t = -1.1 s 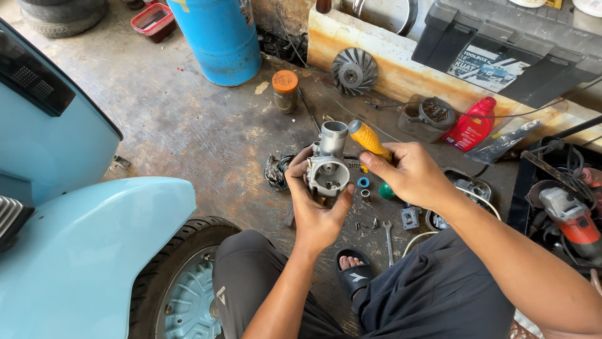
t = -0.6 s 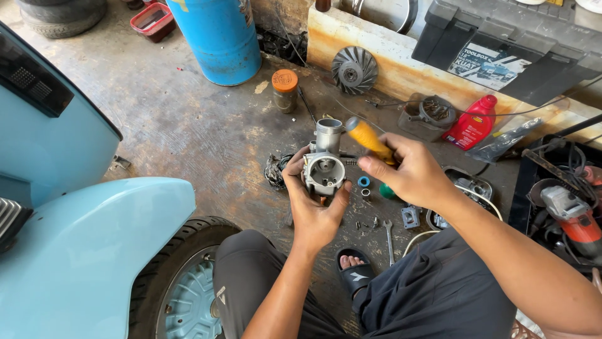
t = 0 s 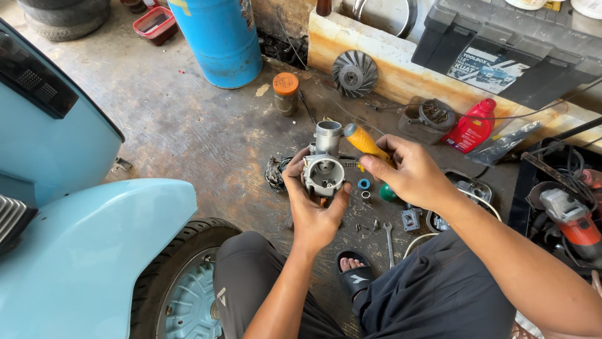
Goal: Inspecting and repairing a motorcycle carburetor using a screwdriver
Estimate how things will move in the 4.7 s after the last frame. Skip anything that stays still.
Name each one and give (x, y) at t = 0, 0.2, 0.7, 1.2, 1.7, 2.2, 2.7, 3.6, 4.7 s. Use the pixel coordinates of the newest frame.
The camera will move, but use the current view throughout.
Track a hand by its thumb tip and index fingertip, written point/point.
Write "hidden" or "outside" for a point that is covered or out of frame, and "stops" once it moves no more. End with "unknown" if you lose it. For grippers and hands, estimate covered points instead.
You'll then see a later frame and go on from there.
right hand: (365, 162)/(368, 165) (365, 163)/(385, 166) (364, 156)/(390, 180) (364, 174)/(371, 170) (365, 180)/(365, 159) (358, 178)/(363, 157) (364, 163)/(366, 171) (364, 167)/(367, 168) (360, 176)/(364, 157)

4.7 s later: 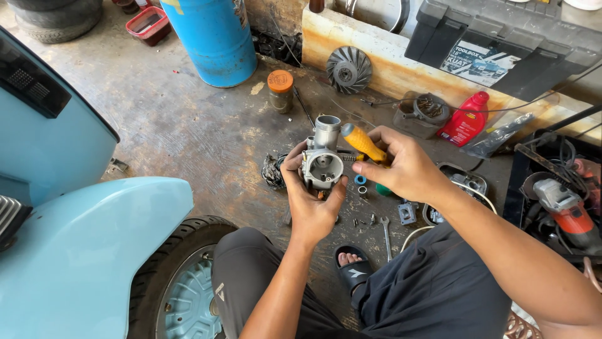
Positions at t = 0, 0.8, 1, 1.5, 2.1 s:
yellow-knobbed adjustment screw with spring: (354, 156) (362, 164) (364, 167) (373, 169) (382, 172)
left hand: (347, 180)/(307, 159) (354, 185)/(315, 163) (357, 189)/(322, 166) (367, 195)/(335, 170) (358, 189)/(325, 167)
right hand: (355, 170)/(359, 152) (370, 160)/(375, 173) (375, 165)/(376, 176) (375, 181)/(380, 175) (389, 182)/(390, 174)

